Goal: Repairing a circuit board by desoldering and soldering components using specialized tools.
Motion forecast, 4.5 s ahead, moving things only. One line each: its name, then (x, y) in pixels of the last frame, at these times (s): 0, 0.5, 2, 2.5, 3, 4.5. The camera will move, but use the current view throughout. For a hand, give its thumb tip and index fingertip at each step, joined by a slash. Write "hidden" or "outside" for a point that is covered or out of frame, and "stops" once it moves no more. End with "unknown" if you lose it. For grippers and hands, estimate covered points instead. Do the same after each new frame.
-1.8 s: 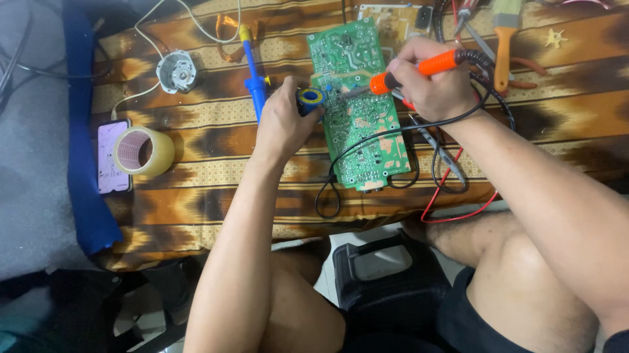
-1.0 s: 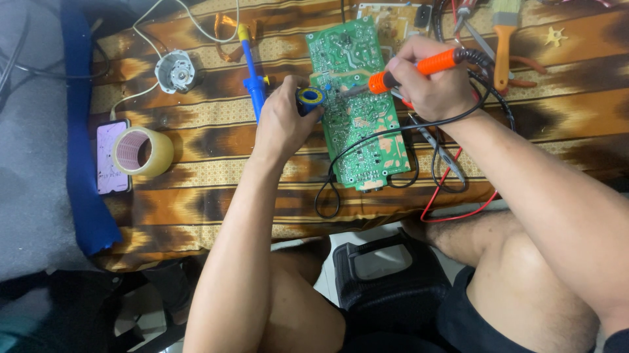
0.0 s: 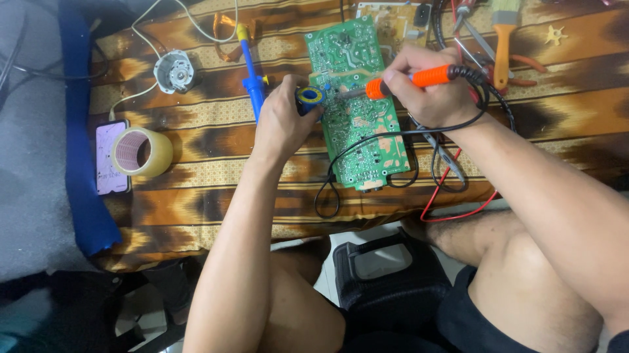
orange soldering iron: (396, 84) (397, 92) (397, 89) (399, 87) (401, 85) (377, 74)
blue and yellow solder spool: (311, 98) (311, 99) (311, 98) (309, 97) (308, 95) (326, 86)
left hand: (319, 111)/(304, 87) (322, 111)/(305, 87) (319, 111)/(306, 87) (318, 109)/(305, 87) (319, 105)/(304, 83) (346, 97)/(323, 69)
right hand: (390, 73)/(395, 87) (388, 86)/(391, 95) (389, 81)/(392, 92) (393, 79)/(395, 90) (397, 74)/(397, 84) (368, 76)/(359, 63)

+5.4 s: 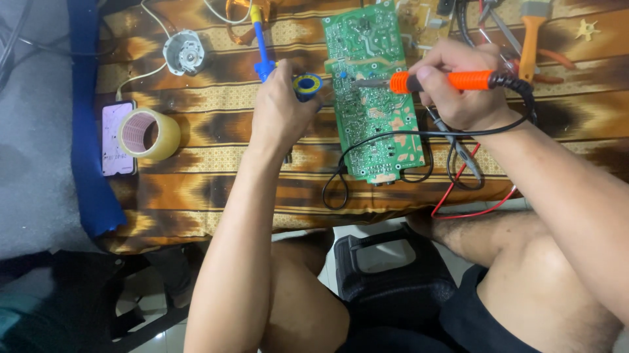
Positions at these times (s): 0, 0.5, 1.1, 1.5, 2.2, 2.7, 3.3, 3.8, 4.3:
orange soldering iron: (425, 81) (422, 83) (420, 83) (417, 86) (417, 87) (419, 85) (422, 84) (352, 68) (154, 64)
blue and yellow solder spool: (307, 86) (312, 86) (316, 86) (318, 86) (317, 85) (315, 82) (312, 81) (303, 86) (295, 92)
left hand: (326, 90)/(301, 74) (327, 95)/(304, 73) (329, 94)/(308, 74) (330, 95)/(312, 75) (329, 94)/(311, 75) (329, 92)/(310, 72) (327, 80)/(307, 69) (307, 65)/(311, 74) (165, 93)/(166, 87)
right hand: (426, 70)/(418, 79) (422, 70)/(415, 80) (418, 72)/(413, 82) (416, 76)/(412, 85) (416, 77)/(411, 87) (417, 75)/(411, 85) (422, 72)/(413, 83) (334, 84)/(331, 49) (285, 225)/(275, 197)

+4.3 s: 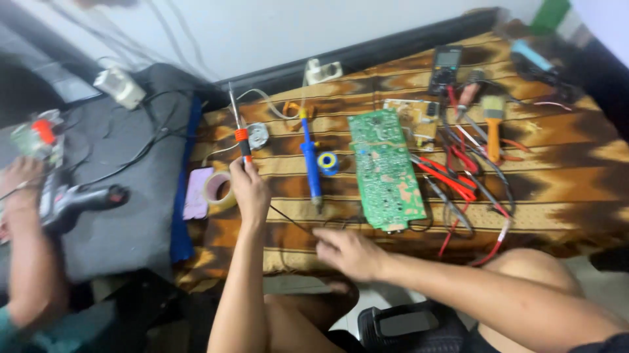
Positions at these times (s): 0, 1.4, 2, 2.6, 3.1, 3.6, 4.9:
orange soldering iron: (244, 145) (256, 158) stops
red utility knife: (445, 179) (443, 165) (418, 192) (455, 171) stops
paintbrush with orange handle: (493, 126) (493, 126) (493, 126) (495, 123) (386, 166) (453, 158) (462, 159)
left hand: (246, 162)/(246, 159) (404, 222)/(372, 192) (403, 219)/(365, 190) (404, 212)/(365, 186) (394, 214)/(363, 190) (385, 211)/(364, 192) (388, 207)/(369, 190)
right hand: (320, 250)/(313, 232) (431, 175)/(440, 167) (415, 197)/(409, 186) (495, 137)/(503, 127) (392, 181)/(383, 160) (456, 169)/(465, 155) (410, 162)/(407, 165)

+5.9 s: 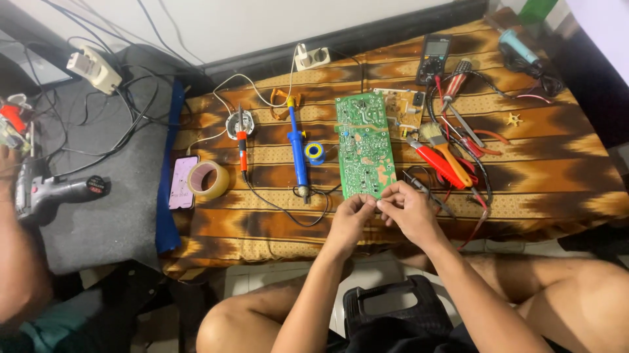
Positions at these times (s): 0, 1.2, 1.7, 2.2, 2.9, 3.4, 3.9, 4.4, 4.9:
orange soldering iron: (243, 146) (243, 146) (243, 146) (240, 144) (353, 170) (432, 178) (421, 148) (410, 137) (407, 138)
blue and yellow solder spool: (314, 153) (314, 153) (314, 153) (314, 153) (314, 153) (314, 153) (322, 155) (321, 124) (318, 118)
left hand: (378, 200)/(381, 204) (300, 163)/(300, 164) (294, 159)/(290, 159) (245, 155)/(244, 156) (359, 200)/(357, 192) (309, 149)/(313, 148) (303, 141)/(304, 141) (307, 108)/(308, 108) (306, 106)/(307, 107)
right hand: (378, 204)/(380, 198) (425, 194)/(419, 191) (427, 190)/(424, 186) (439, 207)/(433, 203) (374, 192)/(361, 174) (420, 188)/(426, 177) (420, 157)/(417, 147) (418, 134)/(409, 131) (417, 138)/(411, 138)

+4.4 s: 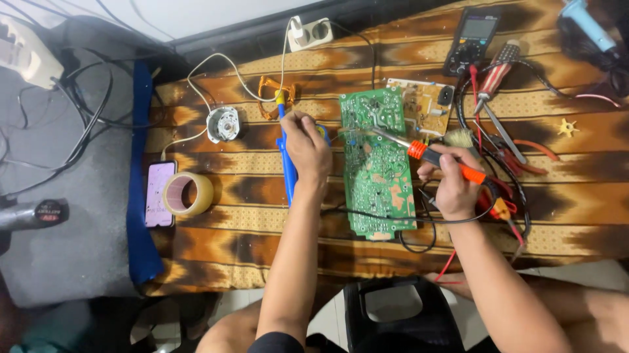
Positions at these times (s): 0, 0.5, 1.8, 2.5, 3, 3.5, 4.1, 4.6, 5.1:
orange soldering iron: (434, 159) (426, 154) (416, 137) stops
left hand: (303, 118)/(304, 117) (302, 114)/(303, 114) (317, 113)/(318, 112) (319, 113)/(319, 112) (320, 114)/(320, 112) (320, 113)/(321, 112) (323, 112)/(323, 110) (314, 112)/(316, 113) (316, 113)/(317, 114)
right hand: (445, 156)/(433, 148) (444, 159)/(434, 154) (435, 132)/(425, 135) (431, 130)/(419, 134) stops

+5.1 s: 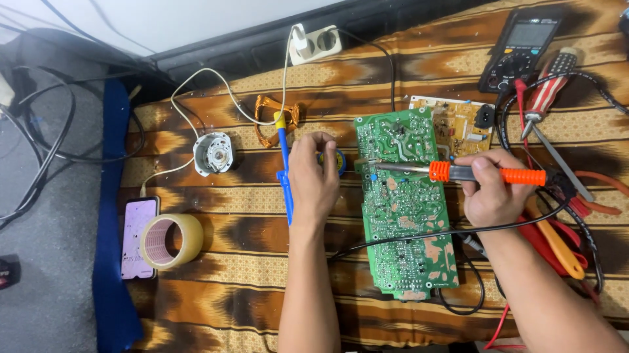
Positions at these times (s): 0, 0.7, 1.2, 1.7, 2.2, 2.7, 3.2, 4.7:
orange soldering iron: (463, 174) (466, 173) (455, 172) (443, 176) (449, 177) (441, 175) (447, 170) (462, 181)
left hand: (329, 143)/(330, 144) (359, 169)/(355, 168) (416, 192)/(415, 194) (419, 187)/(418, 190) (427, 189)/(421, 187) (418, 185)/(417, 186) (387, 178)/(392, 178) (359, 170)/(359, 167)
right hand: (480, 163)/(460, 165) (484, 165)/(465, 165) (435, 184)/(441, 167) (426, 182)/(431, 170) (432, 178)/(439, 168) (432, 180)/(429, 170) (428, 185)/(434, 165) (480, 169)/(457, 173)

